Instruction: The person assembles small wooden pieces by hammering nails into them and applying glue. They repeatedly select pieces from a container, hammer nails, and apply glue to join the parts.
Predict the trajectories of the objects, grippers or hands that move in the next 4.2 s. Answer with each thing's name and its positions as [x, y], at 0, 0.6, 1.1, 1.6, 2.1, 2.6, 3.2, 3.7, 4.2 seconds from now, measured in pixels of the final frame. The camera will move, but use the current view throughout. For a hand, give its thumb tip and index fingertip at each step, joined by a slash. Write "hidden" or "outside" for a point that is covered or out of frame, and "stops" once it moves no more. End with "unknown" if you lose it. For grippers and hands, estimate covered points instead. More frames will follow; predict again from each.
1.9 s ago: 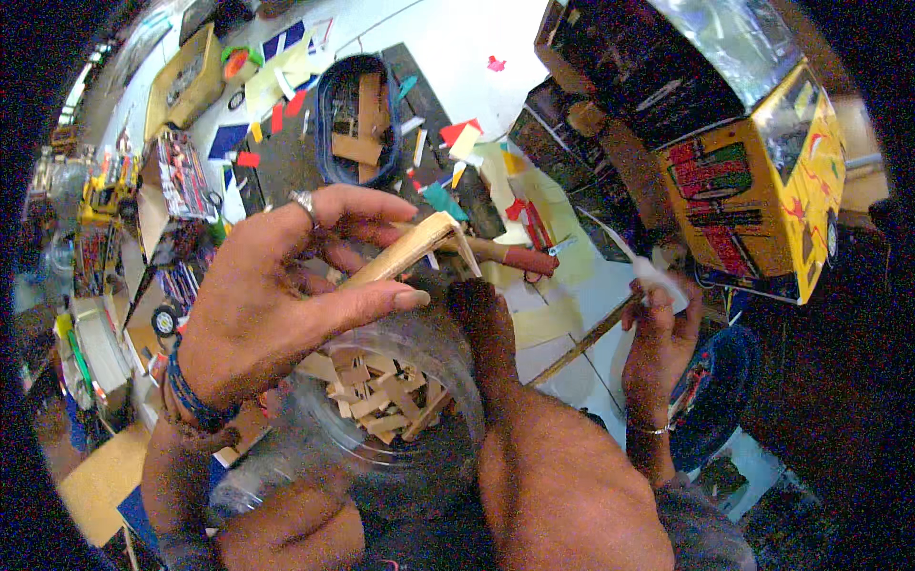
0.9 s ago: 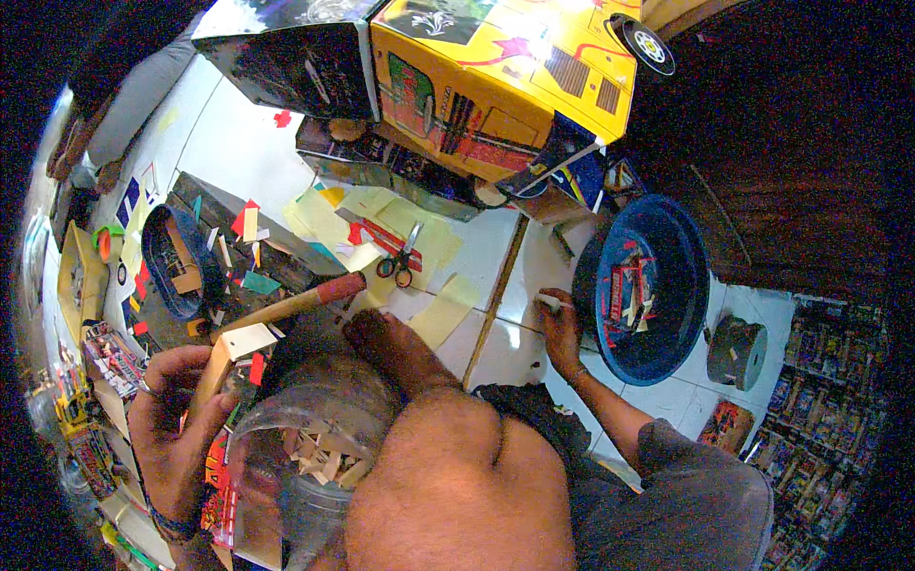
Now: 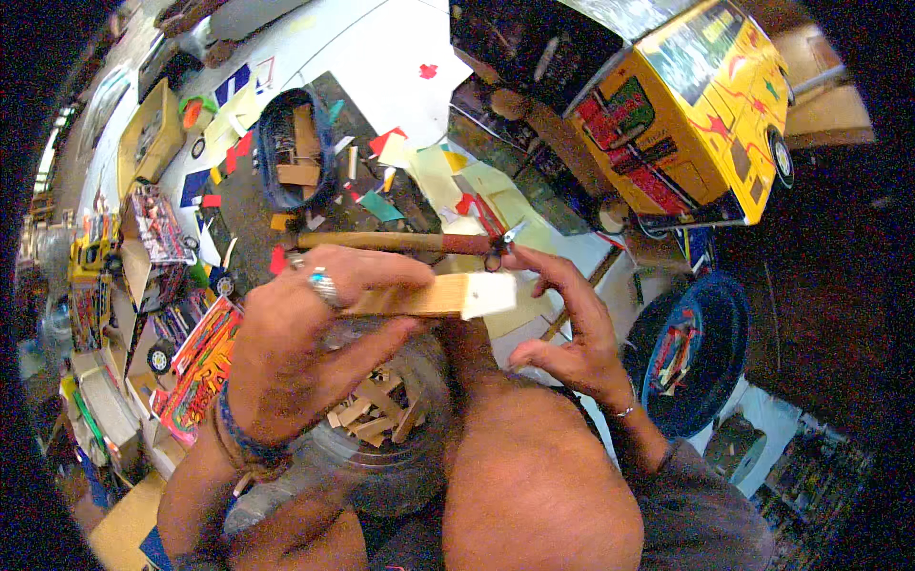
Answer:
L-shaped wooden piece with white end: [429, 297] [497, 287] [555, 286] stops
left hand: [399, 321]/[412, 274] [428, 327]/[435, 275] [396, 340]/[398, 304] [386, 355]/[387, 322] [384, 357]/[385, 321] [301, 382]/[306, 381] [371, 382]/[382, 356] [361, 428]/[364, 415] [392, 348]/[392, 325]
right hand: [511, 334]/[519, 270] [526, 314]/[527, 261] [566, 263]/[579, 257] [592, 272]/[582, 267] [597, 261]/[592, 247] [593, 277]/[590, 253] [396, 311]/[375, 282] [415, 312]/[403, 291] [414, 311]/[406, 290]

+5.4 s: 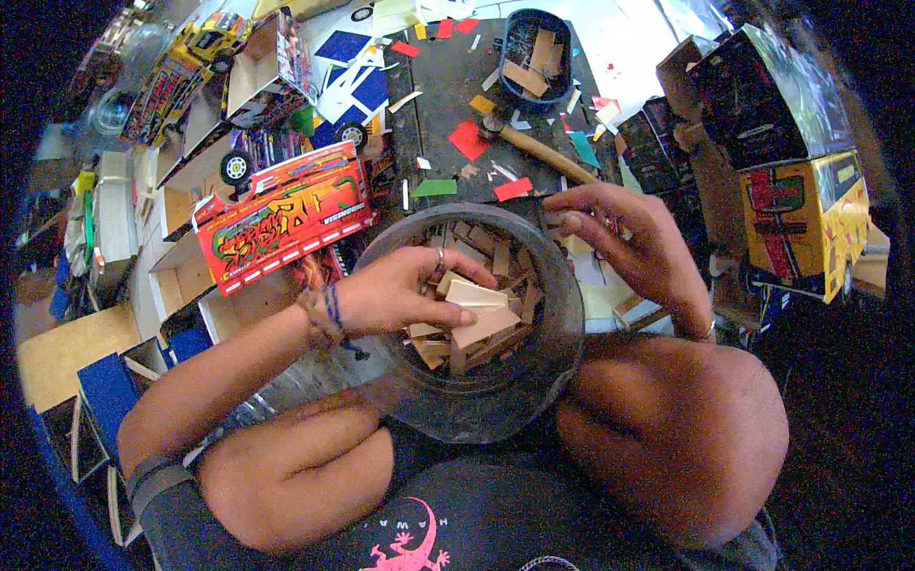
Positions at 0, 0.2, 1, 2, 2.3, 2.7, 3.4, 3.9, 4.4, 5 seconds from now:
small pale wooden slat: [476, 297] [468, 304] [434, 290] [427, 262] [437, 263] [438, 249] [433, 227] [434, 226] [436, 211] [443, 210]
small reddish wooden slat: hidden hidden [433, 279] [435, 257] [435, 249] [403, 248] [424, 233] [440, 221] [441, 208] [448, 206]
left hand: [473, 321]/[488, 285] [463, 334]/[476, 292] [442, 293]/[448, 256] [433, 277]/[446, 237] [440, 280]/[449, 241] [439, 284]/[444, 213] [435, 265]/[429, 157] [434, 249]/[427, 174] [436, 221]/[421, 161] [446, 226]/[432, 162]
right hand: [566, 228]/[554, 206] [525, 283]/[504, 240] [506, 318]/[471, 265] [487, 282]/[484, 241] [484, 274]/[488, 245] [479, 250]/[481, 256] [473, 252]/[482, 264] [471, 251]/[485, 269] [467, 251]/[478, 256] [473, 252]/[472, 247]

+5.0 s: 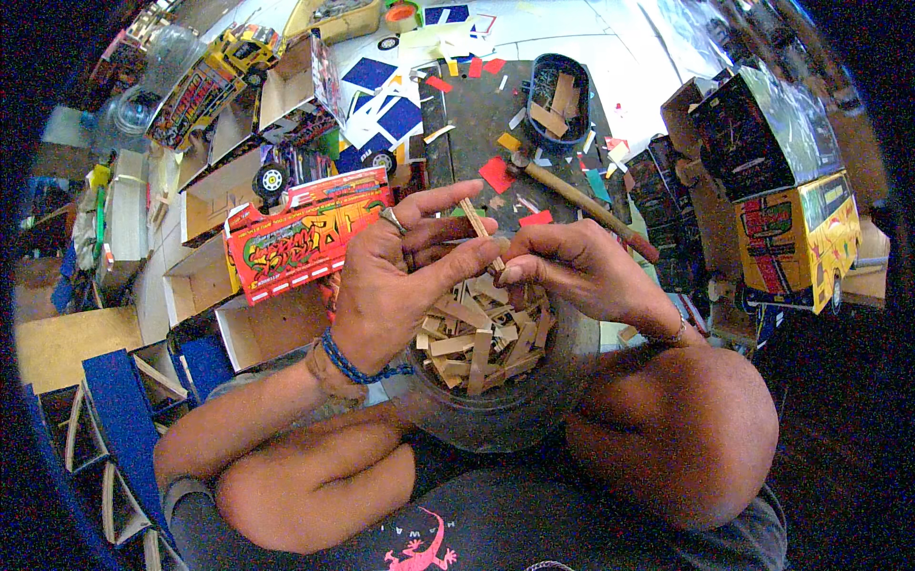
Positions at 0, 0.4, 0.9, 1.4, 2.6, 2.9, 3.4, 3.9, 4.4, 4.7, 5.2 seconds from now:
small pale wooden slat: [482, 234] [481, 238] [476, 131] [456, 139] stops
flat wooden strip: hidden hidden hidden hidden [515, 375] [532, 358] [512, 350] [530, 365] [467, 360] hidden hidden
left hand: [489, 247]/[474, 191] [487, 241]/[472, 196] [485, 284]/[482, 272] [461, 321]/[466, 314] [482, 362]/[508, 342] [508, 369]/[533, 332] [508, 367]/[533, 331] [497, 307]/[513, 300] [461, 318]/[477, 307] [455, 346]/[461, 337] [447, 388]/[439, 385]
right hand: [506, 273]/[501, 269] [501, 300]/[512, 278] [505, 153]/[512, 141] [476, 164]/[477, 163] [472, 165]/[462, 160] [475, 164]/[473, 162] stops

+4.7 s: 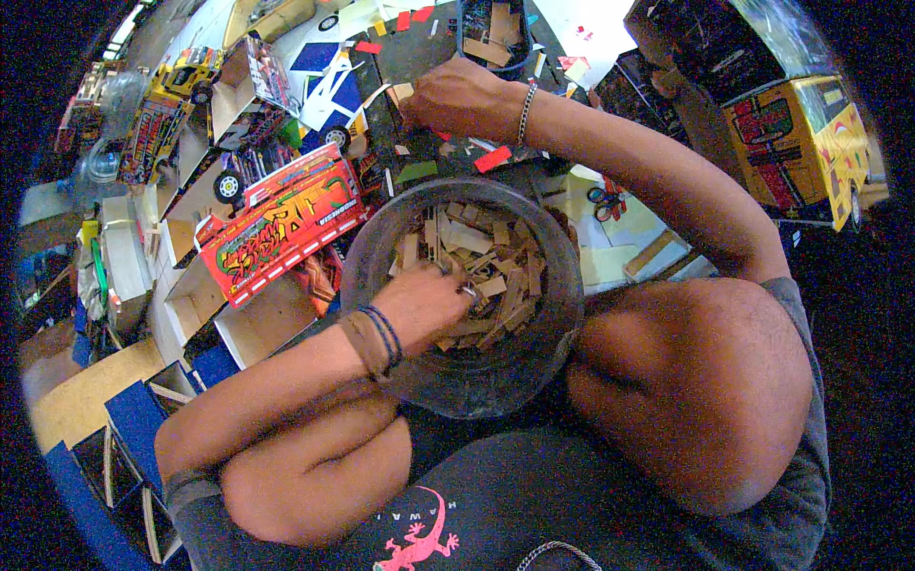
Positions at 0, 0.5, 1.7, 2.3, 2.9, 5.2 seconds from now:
left hand: [442, 307]/[449, 297] [448, 351]/[440, 349] [480, 255]/[483, 231] [469, 234]/[471, 231] [425, 331]/[428, 316] [498, 262]/[492, 237]

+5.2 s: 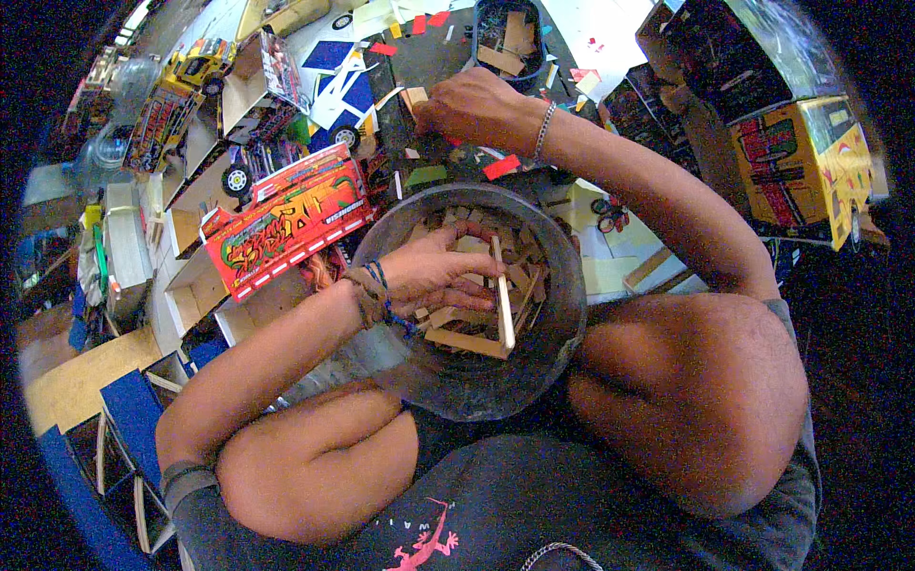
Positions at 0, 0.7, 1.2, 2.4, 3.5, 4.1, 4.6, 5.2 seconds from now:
small pale wooden slat: hidden [416, 98] [416, 97] hidden [431, 117] [458, 143] [462, 148] [481, 170]
long wooden strip with black markings: [503, 293] [533, 287] [512, 251] [407, 190] [420, 55] stops
left hand: [502, 269]/[496, 244] [509, 307]/[532, 264] [502, 203]/[495, 190] [402, 134]/[420, 130] [417, 130]/[442, 113] [423, 160]/[444, 145] [487, 158]/[484, 135] [470, 157]/[474, 151]

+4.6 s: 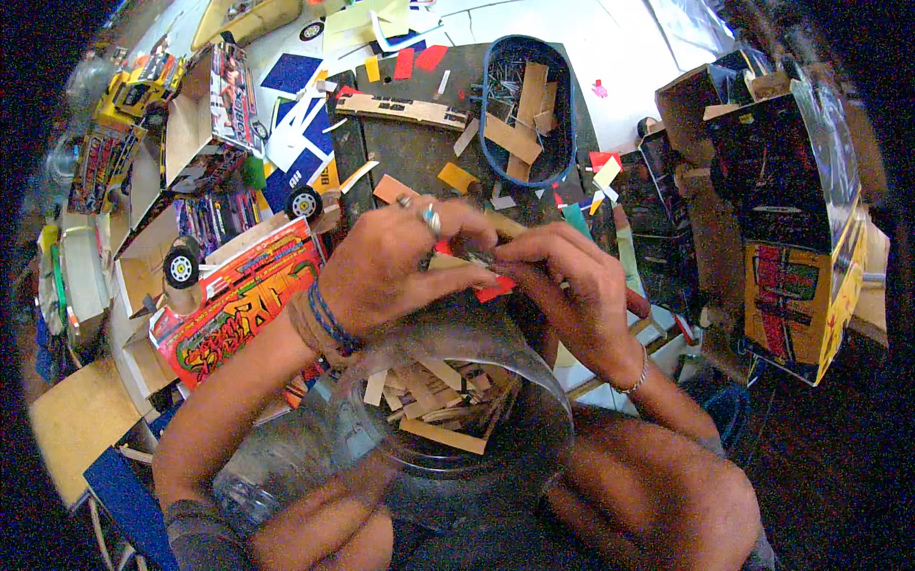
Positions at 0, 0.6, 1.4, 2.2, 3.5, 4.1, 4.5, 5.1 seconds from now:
wooden-handled hammer: [512, 230] [512, 230] [542, 246] [536, 243] [541, 245] [578, 258] [564, 283] [636, 294]
small pale wooden slat: [452, 263] [469, 277] [472, 273] [472, 273] [474, 271] [468, 262] stops
left hand: [481, 278]/[480, 248] [459, 269]/[464, 259] [455, 272]/[476, 259] [461, 265]/[485, 255] [465, 266]/[488, 255] [474, 271]/[472, 232] [484, 272]/[477, 243] [488, 270]/[478, 255]
right hand: [516, 267]/[511, 252] [490, 302]/[499, 282] [554, 258]/[561, 242] [552, 257]/[557, 240] [551, 271]/[563, 237] [596, 297]/[593, 262] [609, 322]/[578, 287] [619, 309]/[610, 277]

